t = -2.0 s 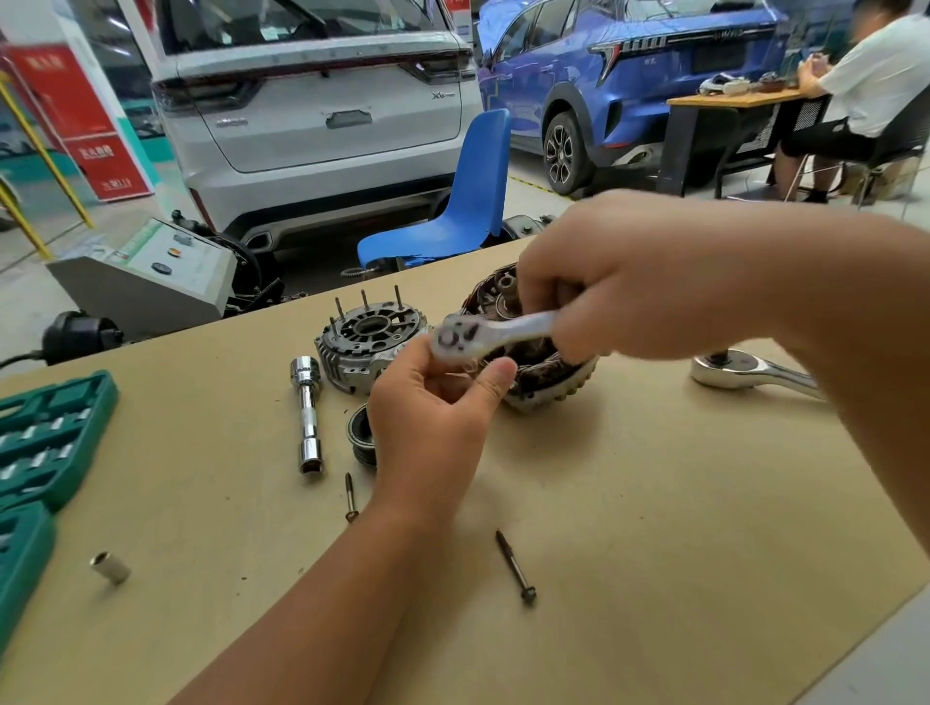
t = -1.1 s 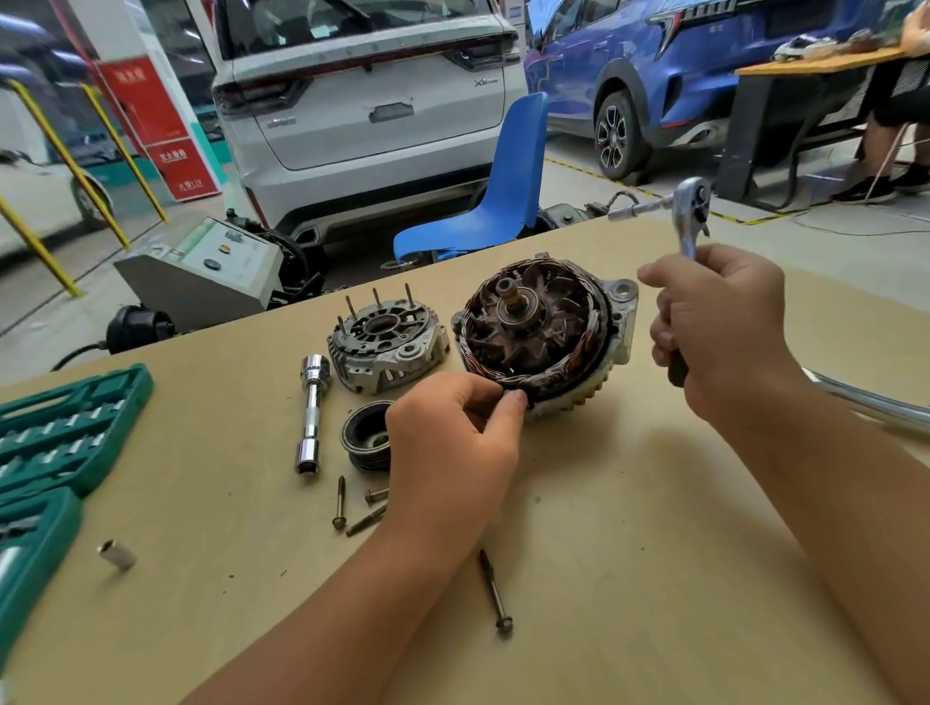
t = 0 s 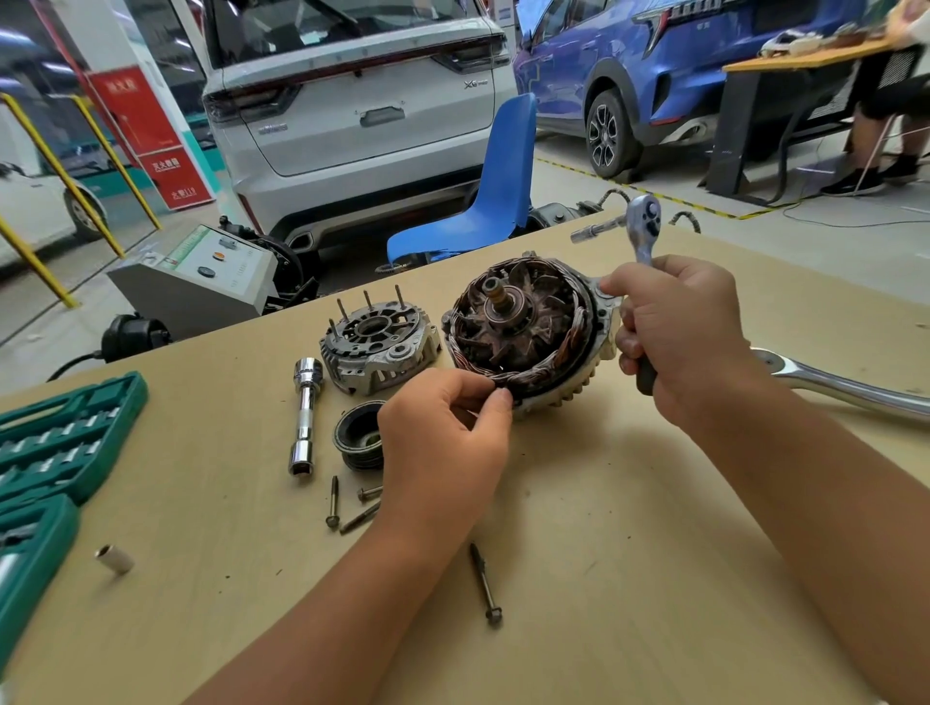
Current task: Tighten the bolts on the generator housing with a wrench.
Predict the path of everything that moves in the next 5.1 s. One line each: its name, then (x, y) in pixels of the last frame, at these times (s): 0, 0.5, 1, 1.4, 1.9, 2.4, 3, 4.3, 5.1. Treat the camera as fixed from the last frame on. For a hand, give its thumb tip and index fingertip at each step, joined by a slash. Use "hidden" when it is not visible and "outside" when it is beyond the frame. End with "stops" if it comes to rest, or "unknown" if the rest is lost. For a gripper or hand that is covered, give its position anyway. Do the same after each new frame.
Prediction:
small chrome ratchet wrench with socket: (644, 254) (640, 258) (636, 260) (632, 262) (632, 262) (631, 263) (631, 260) (521, 351) (482, 344)
generator housing with rotor and copper windings: (526, 331) (525, 333) (526, 333) (525, 333) (523, 334) (524, 333) (524, 333) (486, 332) (472, 367)
left hand: (505, 389)/(504, 392) (513, 387)/(499, 399) (508, 390)/(503, 395) (510, 389)/(503, 393) (512, 383)/(501, 395) (504, 392)/(503, 391) (504, 390)/(502, 392) (513, 400)/(504, 400) (494, 377)/(493, 366)
right hand: (603, 286)/(623, 292) (601, 287)/(623, 296) (599, 290)/(620, 300) (593, 293)/(614, 300) (594, 293)/(610, 299) (595, 294)/(615, 299) (595, 291)/(614, 298) (504, 345)/(556, 376) (517, 330)/(526, 327)

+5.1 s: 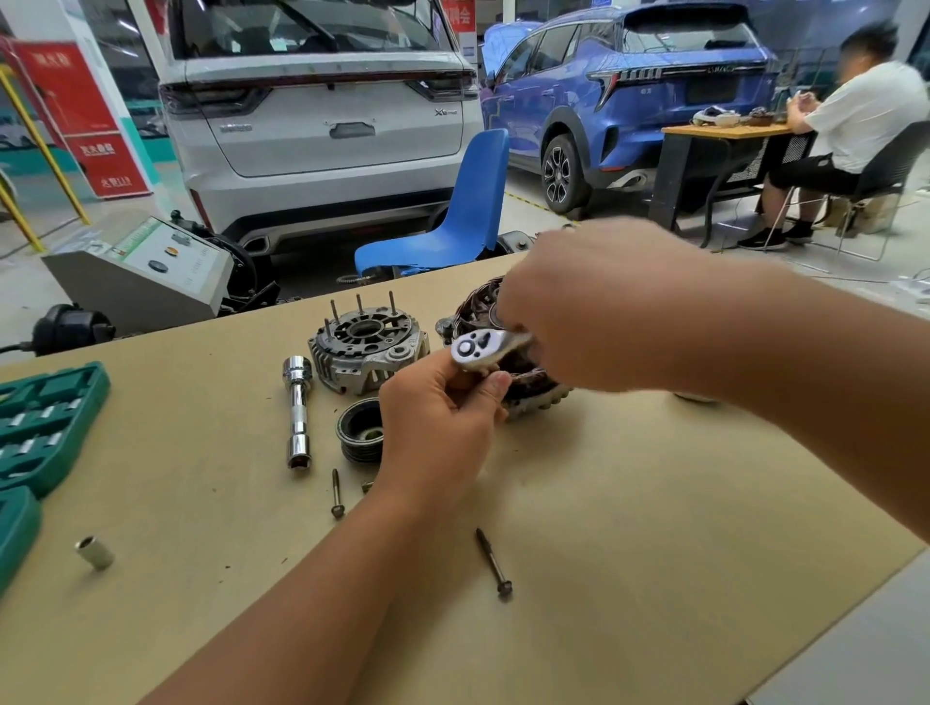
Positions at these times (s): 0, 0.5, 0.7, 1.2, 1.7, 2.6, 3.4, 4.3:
small chrome ratchet wrench with socket: (506, 342) (493, 335) (499, 388) (473, 353) (485, 338) (490, 334) (499, 346) (611, 235)
generator housing with rotor and copper windings: (509, 349) (509, 349) (509, 349) (509, 349) (509, 349) (509, 349) (509, 349) (530, 331)
left hand: (500, 376)/(506, 365) (497, 383)/(503, 381) (496, 394)/(495, 396) (488, 385)/(492, 392) (488, 379)/(497, 385) (490, 371)/(501, 373) (488, 380)/(500, 384) (511, 390)/(508, 401)
right hand: (534, 332)/(550, 328) (525, 305)/(532, 311) (507, 368)/(516, 358) (509, 332)/(519, 333) (524, 305)/(535, 305) (519, 302)/(532, 304) (516, 300)/(530, 295) (586, 233)/(592, 253)

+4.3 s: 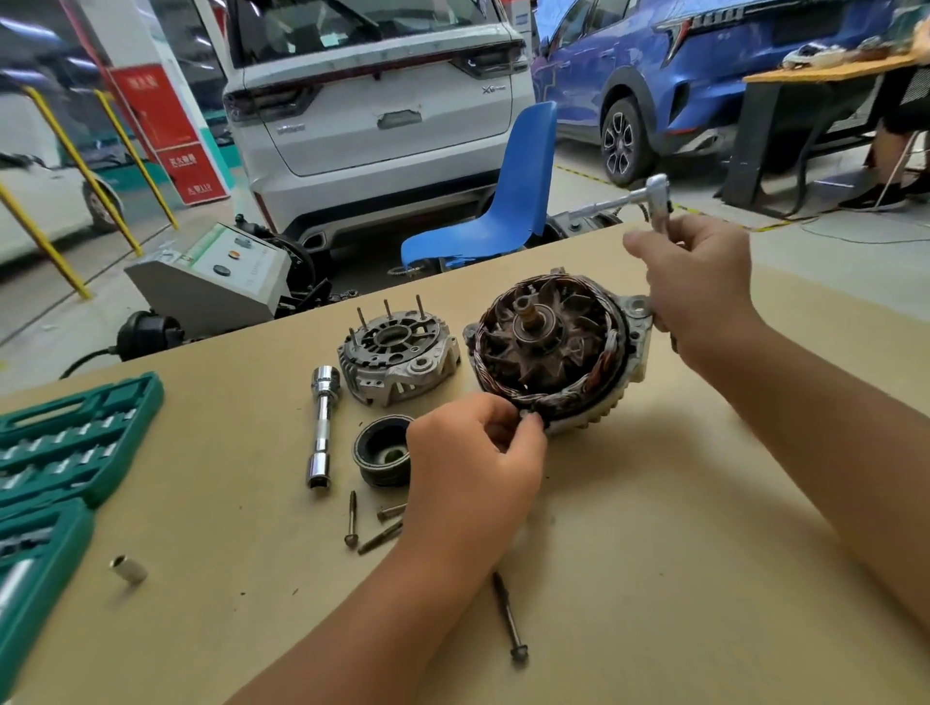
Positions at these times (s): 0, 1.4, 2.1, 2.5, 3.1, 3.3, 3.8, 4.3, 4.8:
small chrome ratchet wrench with socket: (660, 225) (625, 279) (644, 274) (631, 285) (620, 268) stops
generator housing with rotor and copper windings: (555, 349) (549, 342) (551, 352) (545, 366) (555, 358) (569, 354) (582, 356) stops
long bolt with metal clamp: (382, 536) (382, 536) (406, 516) (391, 511) (428, 481) (487, 375) (509, 343) (545, 370) (549, 370)
left hand: (537, 412)/(534, 426) (413, 362)/(421, 373) (396, 525)/(394, 516) (418, 509)/(408, 503) (433, 489)/(439, 433) (495, 389)/(510, 351) (529, 357)/(515, 331) (561, 382)/(552, 366) (566, 386)/(546, 368)
right hand: (629, 224)/(636, 248) (605, 294)/(612, 314) (613, 298)/(633, 319) (616, 309)/(635, 328) (602, 282)/(606, 307) (599, 280)/(603, 306) (601, 271)/(615, 310) (599, 274)/(611, 312) (599, 275)/(607, 311)

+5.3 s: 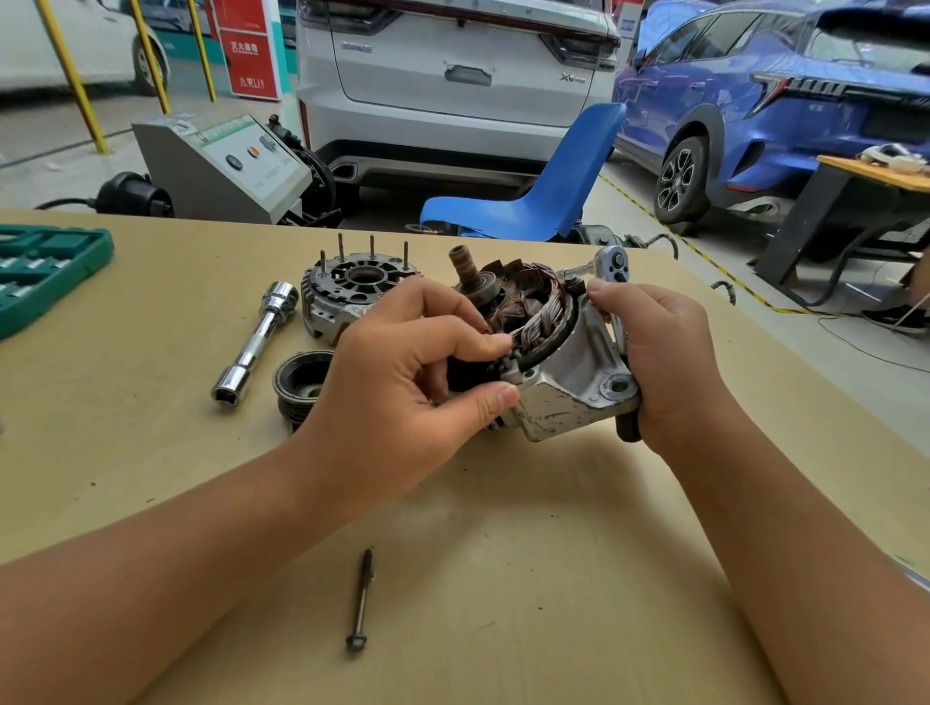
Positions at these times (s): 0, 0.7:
long bolt with metal clamp: (510, 369) (513, 398)
left hand: (510, 388)/(497, 360) (525, 411)/(489, 398)

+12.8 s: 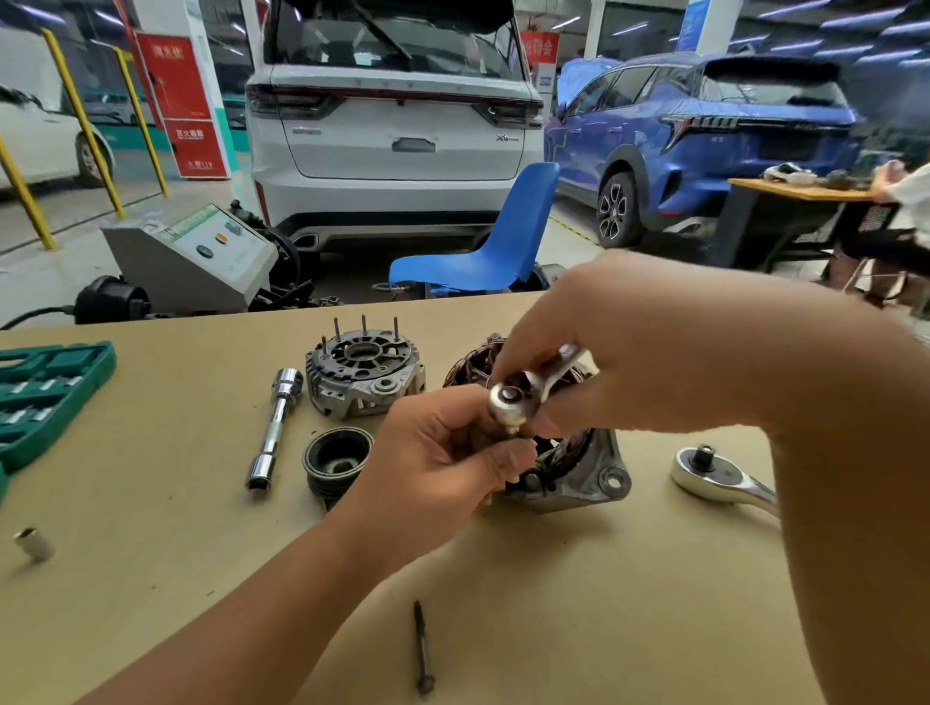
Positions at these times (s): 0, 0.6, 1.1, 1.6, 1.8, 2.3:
small chrome ratchet wrench with socket: (555, 372) (608, 456) (578, 536) (564, 508) (563, 453) (548, 488)
left hand: (528, 443)/(532, 434) (537, 457)/(533, 451) (520, 475)/(526, 472) (517, 464)/(513, 474) (538, 455)/(512, 468) (530, 471)/(521, 481)
right hand: (521, 445)/(482, 412) (582, 467)/(569, 452) (545, 523)/(557, 572) (529, 494)/(558, 532) (561, 447)/(560, 454) (574, 494)/(608, 507)

